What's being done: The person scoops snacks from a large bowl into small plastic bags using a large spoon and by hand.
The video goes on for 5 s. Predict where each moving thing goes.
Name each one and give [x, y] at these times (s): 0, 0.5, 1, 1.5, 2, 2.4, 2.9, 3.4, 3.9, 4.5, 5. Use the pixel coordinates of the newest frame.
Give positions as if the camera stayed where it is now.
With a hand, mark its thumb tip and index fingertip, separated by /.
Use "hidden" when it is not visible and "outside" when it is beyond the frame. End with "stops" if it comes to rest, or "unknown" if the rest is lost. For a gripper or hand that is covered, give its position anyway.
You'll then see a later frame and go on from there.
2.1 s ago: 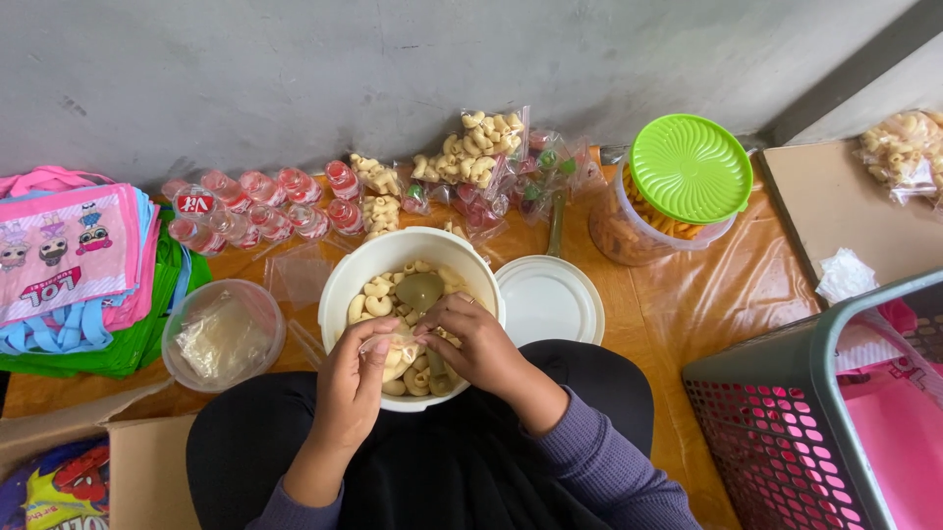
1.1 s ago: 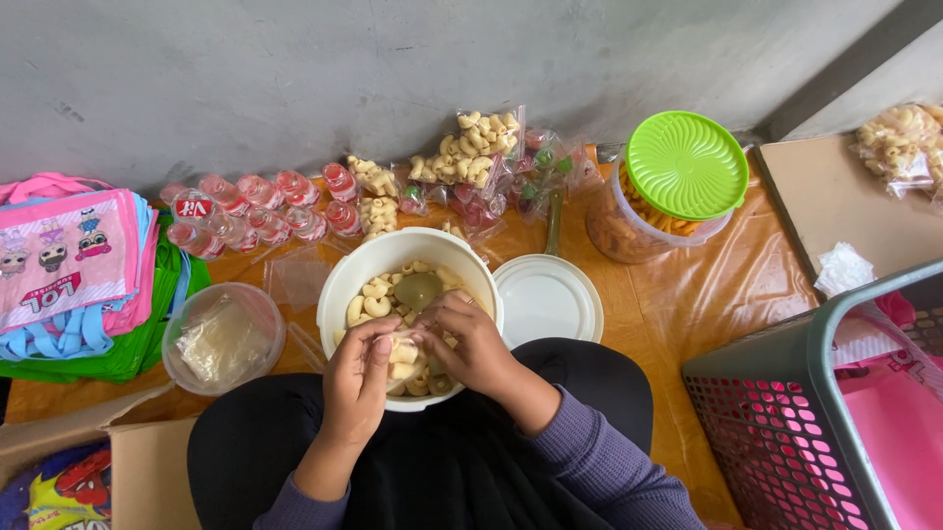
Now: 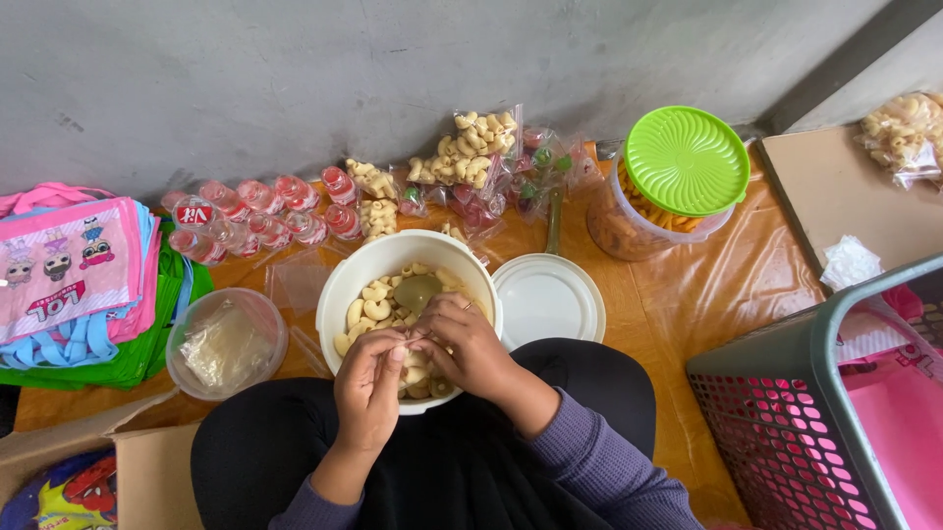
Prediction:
small clear snack bag: [414, 365] [396, 359] [390, 368] [543, 287] [577, 252] [436, 156] [388, 202] stops
small clear snack bag: hidden hidden hidden hidden hidden hidden hidden hidden hidden [234, 346] [217, 337]
large olive green spoon: [418, 297] [418, 297] [418, 297] [430, 303] [442, 316] [428, 309] stops
large white bowl of snacks: [410, 319] [410, 319] [410, 319] [410, 323] [428, 332] [412, 321] stops
left hand: [397, 351]/[405, 344] [366, 356]/[372, 349] [356, 349]/[359, 345] [341, 336]/[328, 294] [356, 355]/[345, 316] [353, 341]/[329, 302] [251, 347]/[229, 340] [255, 369]/[235, 365] [248, 359]/[240, 367] [233, 368]/[236, 364] [240, 351]/[213, 350]
right hand: [412, 344]/[411, 335] [423, 330]/[425, 317] [432, 317]/[433, 315] [576, 219]/[567, 223] [617, 221]/[610, 229] [551, 208]/[556, 195] [511, 236]/[516, 230] [492, 255]/[492, 250] [492, 260]/[488, 254] [486, 264]/[486, 259] [484, 266]/[485, 261]

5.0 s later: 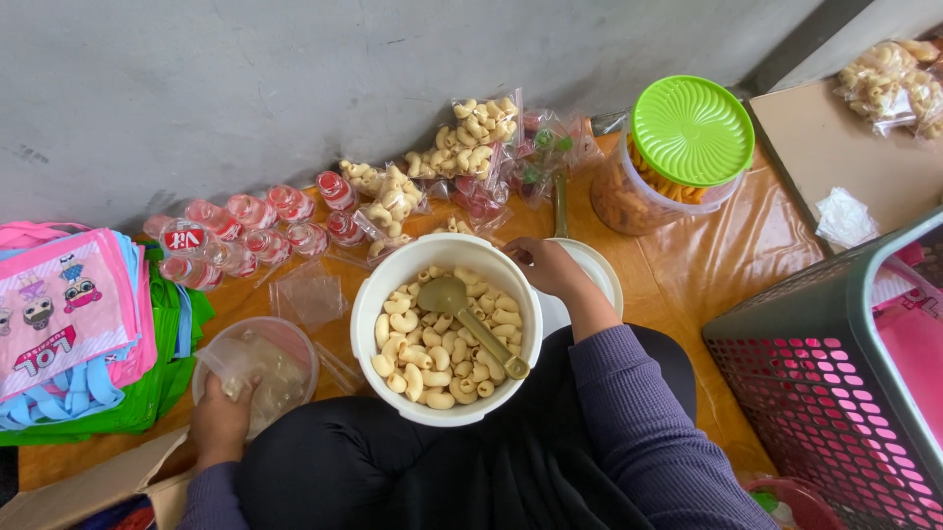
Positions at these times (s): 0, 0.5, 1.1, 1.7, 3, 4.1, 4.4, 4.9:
small clear snack bag: [228, 365] [219, 378] [449, 372] [459, 356] [420, 377] [402, 337] [399, 334] [418, 330]
large olive green spoon: [471, 321] [471, 321] [471, 321] [471, 321] [471, 321] [534, 272] [523, 278] [524, 265]
left hand: [256, 377]/[225, 379] [207, 394]/[191, 371] [446, 378]/[452, 366] [434, 382]/[434, 383] [448, 402]/[431, 341] [438, 347]/[384, 299] [434, 345]/[383, 301] [455, 344]/[404, 293]
right hand: [506, 261]/[504, 255] [509, 260]/[504, 256] [466, 379]/[451, 335] [489, 334]/[487, 325] [538, 414]/[482, 337] [552, 244]/[542, 258] [550, 228]/[538, 251] [616, 257]/[584, 263]

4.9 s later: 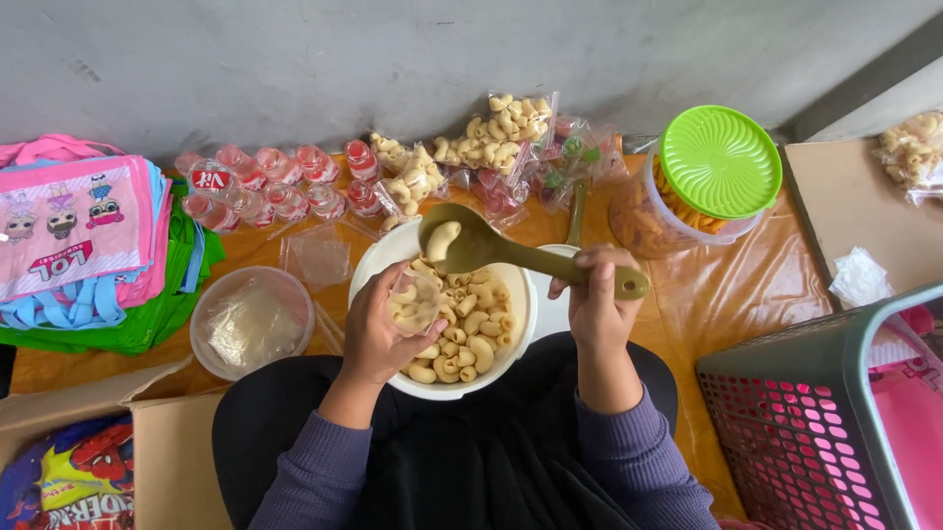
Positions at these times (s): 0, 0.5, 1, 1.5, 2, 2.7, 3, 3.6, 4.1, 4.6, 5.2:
small clear snack bag: [411, 302] [397, 299] [395, 302] [400, 299] [397, 300] [388, 300] [399, 296] [394, 298] [393, 300] [391, 301] [400, 300]
large olive green spoon: [523, 256] [509, 276] [492, 299] [518, 256] [503, 276] [492, 283] [509, 256] [486, 293] [491, 300] [486, 299] [493, 279]
left hand: [445, 322]/[405, 263] [431, 316]/[393, 259] [426, 317]/[387, 262] [434, 320]/[393, 261] [427, 314]/[388, 258] [418, 310]/[379, 261] [429, 316]/[387, 262] [423, 312]/[385, 259] [423, 312]/[385, 261] [421, 313]/[382, 262] [432, 316]/[392, 265]
right hand: [614, 264]/[583, 266] [532, 272]/[528, 275] [514, 258]/[511, 275] [596, 257]/[570, 264] [528, 266]/[530, 266] [531, 248]/[524, 258] [584, 267]/[565, 270] [509, 280]/[506, 288] [528, 259]/[513, 284] [520, 257]/[506, 275] [545, 314]/[534, 302]

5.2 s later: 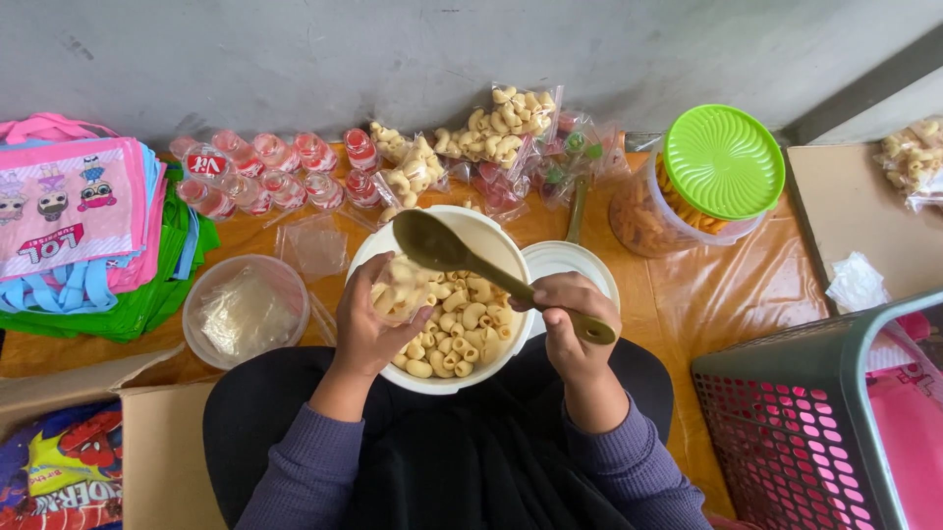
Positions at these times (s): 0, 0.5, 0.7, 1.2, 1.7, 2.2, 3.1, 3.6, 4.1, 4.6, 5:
large olive green spoon: [498, 275] [475, 294] [477, 292] [498, 265] [501, 262] [483, 280] [487, 278] [492, 278] [461, 313] [493, 287] [518, 257]
left hand: [432, 310]/[392, 257] [423, 308]/[384, 255] [424, 308]/[384, 256] [421, 308]/[381, 256] [425, 306]/[385, 256] [422, 307]/[385, 256] [418, 307]/[379, 256] [428, 305]/[385, 253] [389, 280]/[390, 265] [396, 295]/[377, 261] [427, 309]/[387, 259]
right hand: [548, 312]/[537, 299] [485, 280]/[485, 286] [495, 269]/[494, 274] [549, 236]/[534, 250] [556, 303]/[540, 286] [501, 271]/[499, 274] [523, 246]/[512, 259] [540, 317]/[528, 301] [475, 286]/[471, 294] [534, 249]/[521, 265] [592, 258]/[565, 264]

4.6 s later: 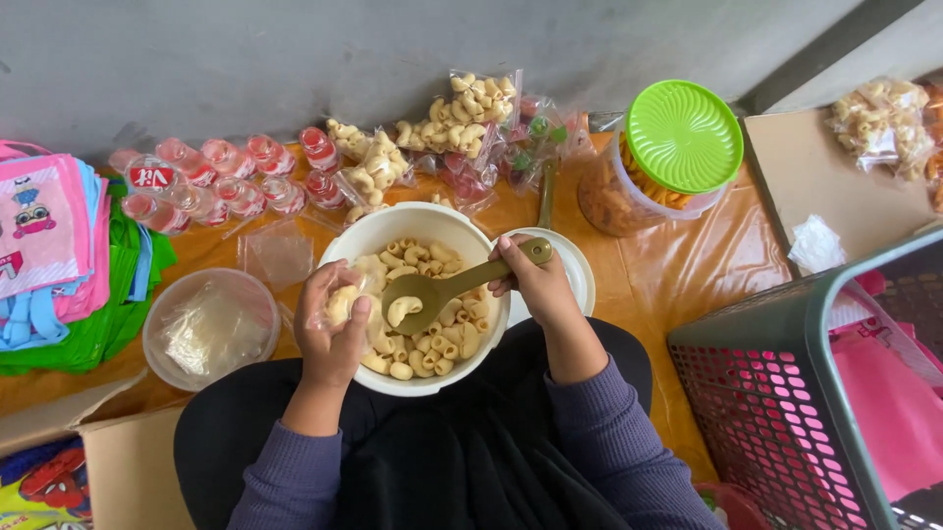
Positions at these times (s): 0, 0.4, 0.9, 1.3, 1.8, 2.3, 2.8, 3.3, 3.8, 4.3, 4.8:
small clear snack bag: [349, 297] [366, 295] [347, 293] [346, 297] [359, 295] [362, 292] [350, 293] [355, 295] [360, 293] [366, 288] [344, 291]
large olive green spoon: [466, 280] [487, 248] [462, 285] [435, 310] [479, 245] [470, 257] [448, 281] [483, 273] [494, 264] [458, 265] [438, 283]
left hand: [365, 298]/[342, 264] [398, 309]/[353, 261] [350, 285]/[346, 265] [354, 293]/[336, 266] [389, 307]/[344, 259] [390, 303]/[353, 260] [366, 290]/[348, 266] [381, 301]/[343, 262] [385, 302]/[346, 260] [393, 305]/[350, 259] [344, 286]/[341, 266]
right hand: [503, 238]/[492, 255] [561, 243]/[535, 251] [482, 272]/[480, 279] [448, 278]/[443, 289] [541, 231]/[519, 241] [495, 288]/[492, 276] [466, 258]/[463, 266] [518, 231]/[510, 249] [541, 217]/[530, 238] [506, 306]/[501, 293] [449, 271]/[449, 274]

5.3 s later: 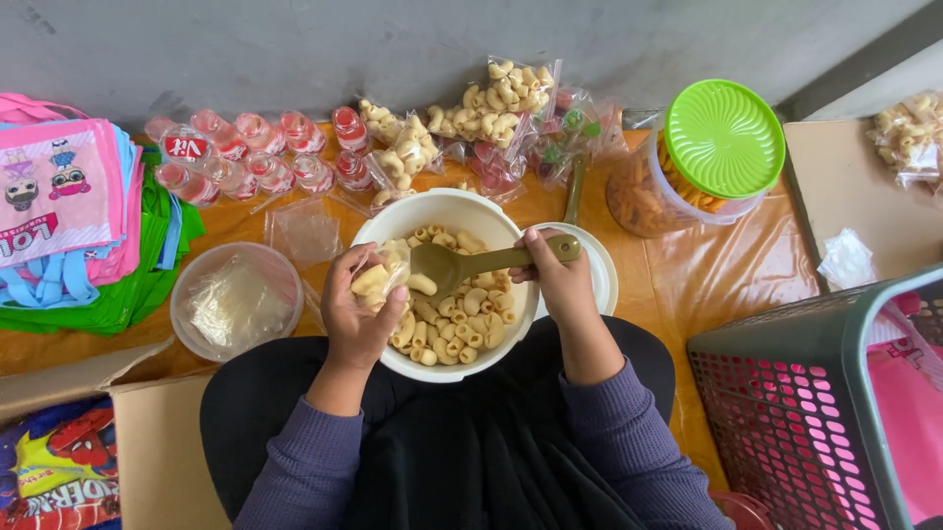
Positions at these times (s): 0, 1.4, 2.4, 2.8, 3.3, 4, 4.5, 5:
small clear snack bag: [379, 277] [380, 271] [394, 279] [391, 270] [378, 282] [334, 249] [352, 232] [420, 241]
large olive green spoon: [489, 262] [464, 272] [488, 269] [488, 268] [472, 288] [458, 296] [531, 252] [534, 232]
left hand: [404, 287]/[373, 248] [392, 281]/[361, 242] [422, 296]/[380, 241] [389, 271]/[380, 252] [384, 273]/[366, 248] [317, 231]/[307, 209] [377, 230]/[329, 175] [454, 261]/[413, 201]
right hand: [532, 231]/[520, 244] [473, 271]/[472, 266] [558, 318]/[539, 301] [503, 263]/[503, 268] [490, 258]/[484, 272] [492, 250]/[484, 265] [604, 214]/[590, 227] [607, 285]/[582, 272]

